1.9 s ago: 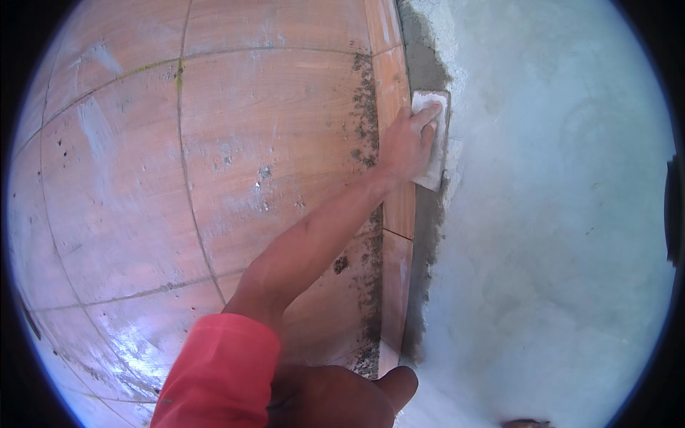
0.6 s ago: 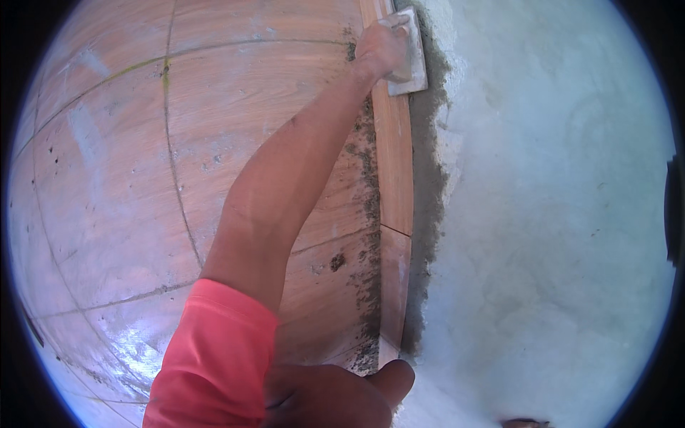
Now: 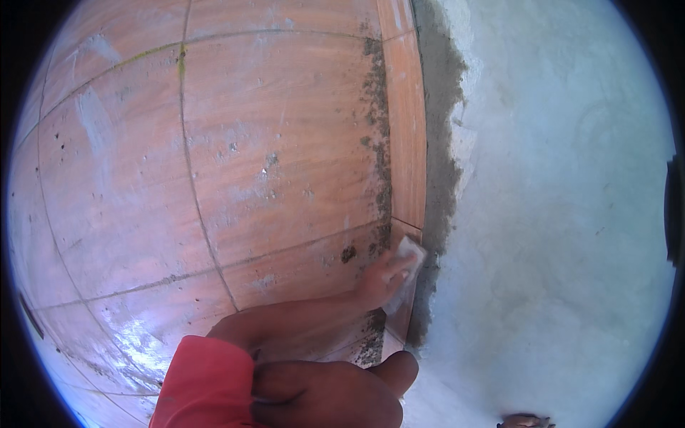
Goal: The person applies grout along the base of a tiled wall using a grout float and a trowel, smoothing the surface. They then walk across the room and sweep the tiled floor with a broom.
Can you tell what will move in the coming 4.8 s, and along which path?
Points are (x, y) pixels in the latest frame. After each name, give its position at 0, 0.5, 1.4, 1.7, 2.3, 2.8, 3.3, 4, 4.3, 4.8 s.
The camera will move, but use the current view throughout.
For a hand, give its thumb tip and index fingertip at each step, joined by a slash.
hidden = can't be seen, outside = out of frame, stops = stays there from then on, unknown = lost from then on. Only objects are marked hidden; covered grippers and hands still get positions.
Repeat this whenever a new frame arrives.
white rectangular grout float: (404, 274) (416, 89) (391, 72) (411, 72) (419, 120) (421, 157) (422, 206) (386, 181) (453, 226) (430, 156)
left hand: (399, 266)/(411, 248) (419, 70)/(417, 59) (375, 40)/(392, 50) (399, 39)/(413, 51) (410, 88)/(416, 97) (414, 129)/(420, 129) (417, 177)/(422, 171) (381, 169)/(379, 148) (453, 231)/(453, 202) (433, 154)/(429, 129)

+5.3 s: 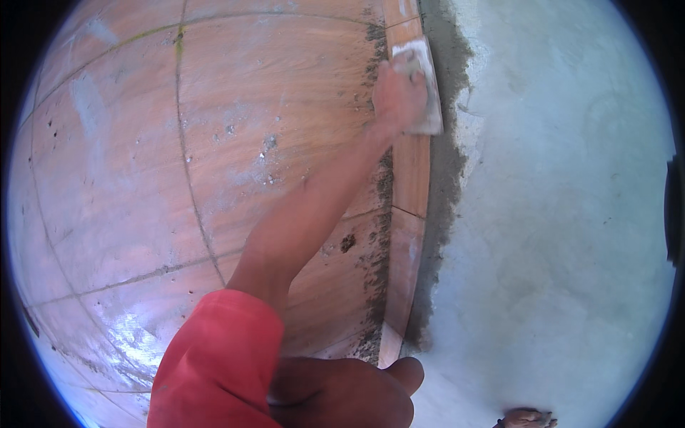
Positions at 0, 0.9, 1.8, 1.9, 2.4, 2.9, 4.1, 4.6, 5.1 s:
white rectangular grout float: (420, 86) (422, 51) (345, 306) (336, 316) (428, 373) outside outside outside outside
left hand: (419, 78)/(414, 57) (424, 41)/(422, 24) (337, 316)/(353, 293) (324, 320)/(344, 302) (415, 375)/(445, 366) outside/(421, 427) outside outside outside
right hand: (536, 415)/(549, 421) (542, 413)/(552, 421) (528, 415)/(538, 417) (530, 416)/(538, 418) (437, 410)/(449, 404) outside outside unknown

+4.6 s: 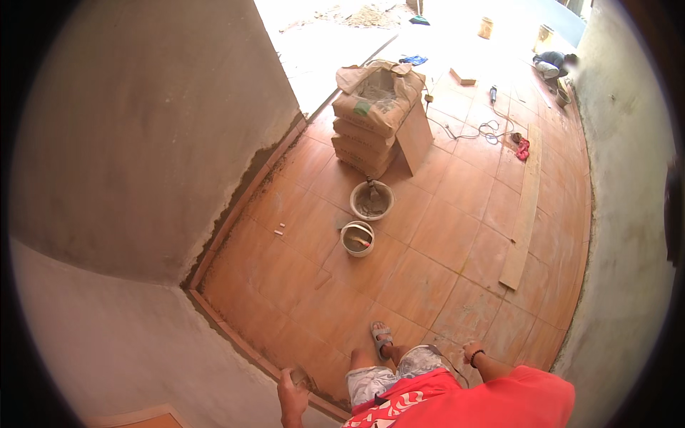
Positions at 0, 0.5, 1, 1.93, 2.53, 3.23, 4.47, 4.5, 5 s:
white rectangular grout float: (301, 380) (293, 347) (322, 257) (401, 205) (416, 119) (458, 127) hidden hidden (482, 101)
left hand: (303, 383)/(292, 373) (297, 345)/(292, 340) (322, 254)/(315, 250) (406, 203)/(399, 205) (422, 121)/(415, 119) (461, 124)/(456, 127) (466, 117)/(462, 122) (468, 117)/(464, 122) (484, 99)/(479, 103)
right hand: (463, 346)/(462, 347) (469, 325)/(467, 327) (502, 255)/(499, 257) (545, 182)/(543, 184) (538, 164)/(535, 163) (543, 121)/(539, 119) (477, 59)/(474, 60) (477, 59)/(474, 60) (465, 49)/(461, 50)

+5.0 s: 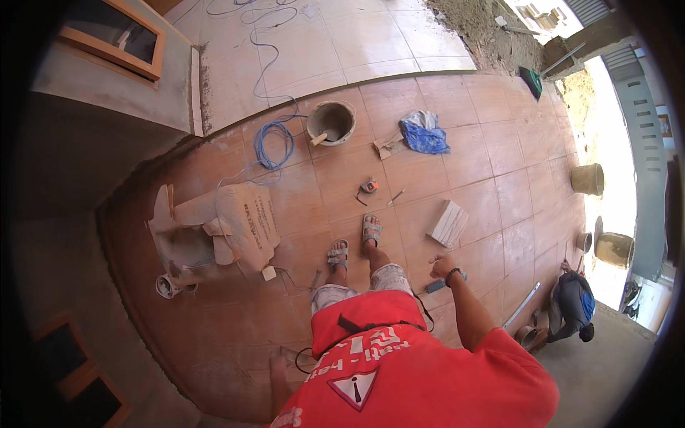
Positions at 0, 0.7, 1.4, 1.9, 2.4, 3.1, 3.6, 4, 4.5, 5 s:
white rectangular grout float: (285, 354) (324, 381) (313, 355) hidden hidden hidden hidden hidden (375, 356) (416, 341)
pointed trowel with wooden handle: (324, 136) (324, 136) (324, 136) (344, 128) (357, 157) (424, 197) (349, 211) (367, 222) (383, 199) (311, 245)
left hand: (286, 357)/(285, 349) (325, 380)/(319, 378) (324, 344)/(321, 345) (325, 223)/(322, 225) (317, 197)/(312, 197) (320, 235)/(314, 231) (302, 280)/(297, 278) (309, 303)/(306, 302) (375, 354)/(377, 355) (411, 341)/(413, 341)
right hand: (437, 268)/(431, 262) (408, 245)/(402, 246) (341, 161)/(339, 156) (344, 134)/(349, 134) (366, 163)/(369, 166) (417, 193)/(420, 193) (354, 214)/(366, 212) (370, 221)/(385, 221) (387, 195)/(399, 193) (309, 238)/(321, 229)

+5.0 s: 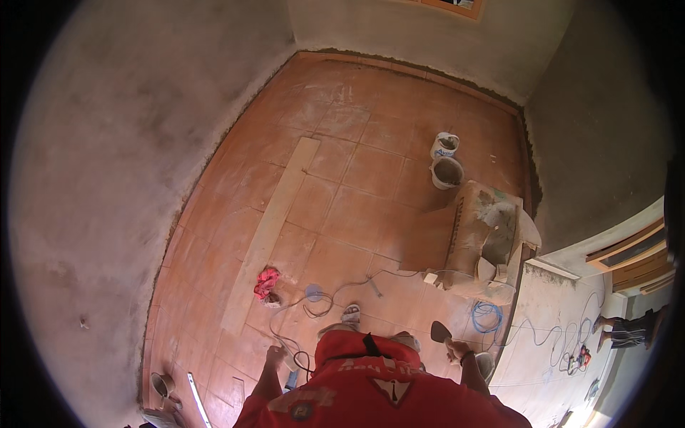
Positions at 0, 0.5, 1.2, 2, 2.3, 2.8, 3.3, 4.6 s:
white rectangular grout float: (283, 354) (288, 311) (311, 238) (308, 96) (325, 106) (316, 64) (338, 46) (336, 56)
pointed trowel with wooden handle: (443, 337) (434, 236) (446, 146) (417, 88) (416, 81) (398, 39) (377, 38) (337, 43)
left hand: (286, 351)/(282, 350) (288, 306)/(286, 308) (309, 233)/(306, 235) (307, 93)/(305, 96) (324, 103)/(323, 108) (311, 62)/(312, 66) (335, 46)/(334, 49) (338, 58)/(336, 56)
right hand: (449, 339)/(447, 349) (442, 256)/(439, 260) (448, 167)/(450, 169) (419, 100)/(422, 101) (419, 89)/(422, 89) (405, 44)/(406, 44) (384, 38)/(386, 38) (345, 49)/(344, 46)

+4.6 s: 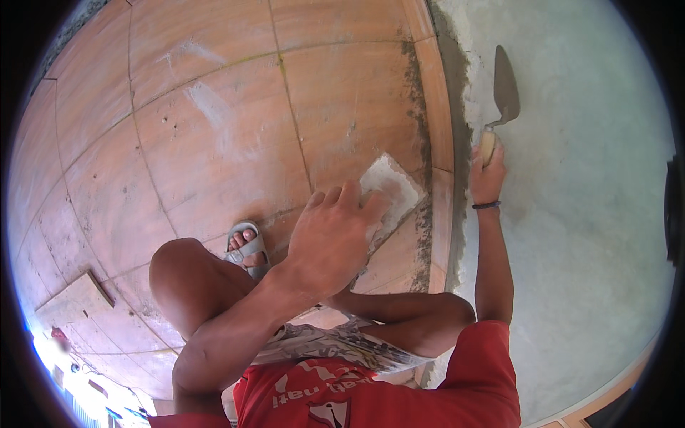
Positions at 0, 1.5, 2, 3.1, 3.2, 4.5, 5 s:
white rectangular grout float: (383, 198) (417, 188) (406, 185) (402, 184) (400, 184) (400, 190) (401, 192)
pointed trowel with wooden handle: (502, 106) (484, 106) (498, 104) (482, 95) (485, 93) (484, 89) (574, 117)
left hand: (368, 227)/(381, 198) (392, 207)/(413, 182) (386, 208)/(404, 184) (386, 206)/(394, 187) (385, 207)/(393, 188) (386, 209)/(395, 193) (379, 219)/(397, 194)
right hand: (480, 148)/(493, 136) (464, 145)/(477, 142) (464, 140)/(480, 135) (459, 136)/(474, 137) (460, 135)/(474, 135) (468, 128)/(479, 134) (523, 159)/(533, 160)

